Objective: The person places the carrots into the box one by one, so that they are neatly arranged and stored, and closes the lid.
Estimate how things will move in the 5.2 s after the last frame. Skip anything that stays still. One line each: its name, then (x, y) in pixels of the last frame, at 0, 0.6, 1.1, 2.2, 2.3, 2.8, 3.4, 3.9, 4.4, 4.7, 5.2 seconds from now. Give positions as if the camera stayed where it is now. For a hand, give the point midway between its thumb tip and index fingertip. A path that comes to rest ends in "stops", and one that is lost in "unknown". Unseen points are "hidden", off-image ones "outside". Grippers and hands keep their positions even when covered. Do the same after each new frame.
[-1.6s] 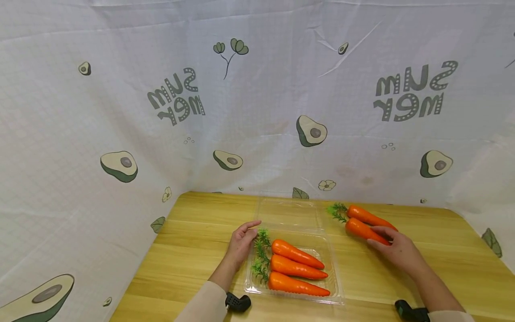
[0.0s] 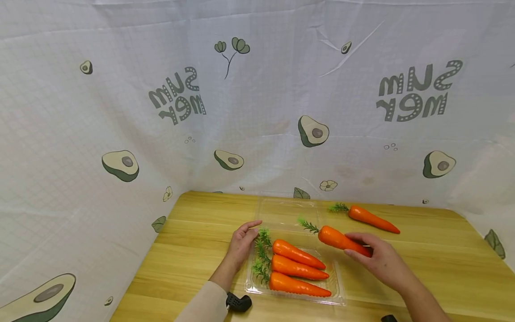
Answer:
orange carrot with green top: (340, 241) (319, 254) (302, 265) (293, 271) stops
right hand: (353, 246) (333, 259) (315, 269) (305, 276) (305, 277) (305, 275) (313, 267) (323, 256) (341, 237) (349, 228) (362, 215)

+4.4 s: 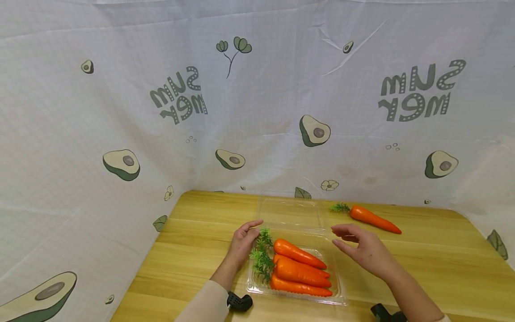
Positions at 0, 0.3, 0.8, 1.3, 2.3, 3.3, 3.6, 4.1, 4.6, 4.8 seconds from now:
orange carrot with green top: (372, 218) (372, 218) (372, 218) (368, 215) (368, 215) (360, 212) (355, 211) (348, 213) (341, 217) (337, 219)
right hand: (343, 237) (351, 228) (364, 215) (377, 211) (386, 222) (378, 220) (371, 219) (364, 221) (358, 225) (353, 228)

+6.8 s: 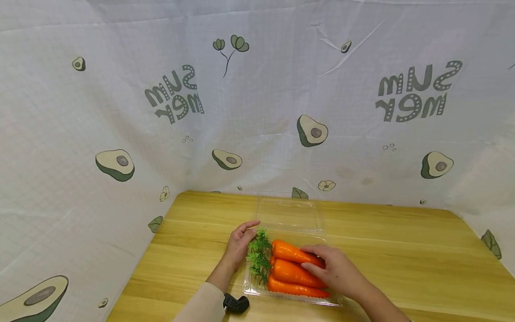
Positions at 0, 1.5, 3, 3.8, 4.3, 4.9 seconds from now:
right hand: (309, 260) (322, 248) (337, 235) stops

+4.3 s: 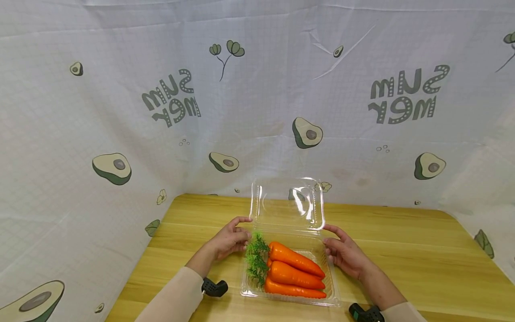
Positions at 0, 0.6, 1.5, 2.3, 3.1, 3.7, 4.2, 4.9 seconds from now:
orange carrot with green top: (292, 276) (292, 276) (292, 276) (292, 276) (292, 276) (292, 276) (292, 276) (288, 250)
orange carrot with green top: (293, 259) (293, 259) (293, 259) (293, 259) (293, 259) (293, 259) (293, 259) (291, 237)
clear plastic box with hinged lid: (288, 256) (288, 254) (289, 252) (287, 250) (288, 253) (288, 254) (287, 256) (287, 242)
left hand: (260, 229) (261, 227) (262, 226) (261, 224) (259, 225) (255, 235) (251, 260) (257, 251)
right hand: (334, 236) (333, 233) (334, 232) (332, 231) (336, 229) (341, 248) (343, 274) (337, 263)

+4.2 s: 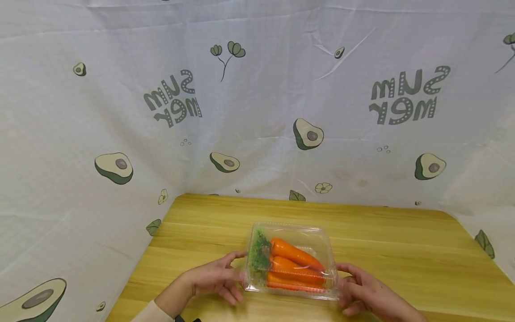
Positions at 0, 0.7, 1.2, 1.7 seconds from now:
orange carrot with green top: (293, 270) (292, 254) (292, 247) (293, 247)
orange carrot with green top: (294, 253) (294, 241) (294, 234) (294, 234)
clear plastic box with hinged lid: (291, 260) (290, 246) (289, 239) (289, 239)
left hand: (255, 266) (260, 256) (260, 250) (260, 251)
right hand: (347, 277) (341, 266) (338, 259) (339, 260)

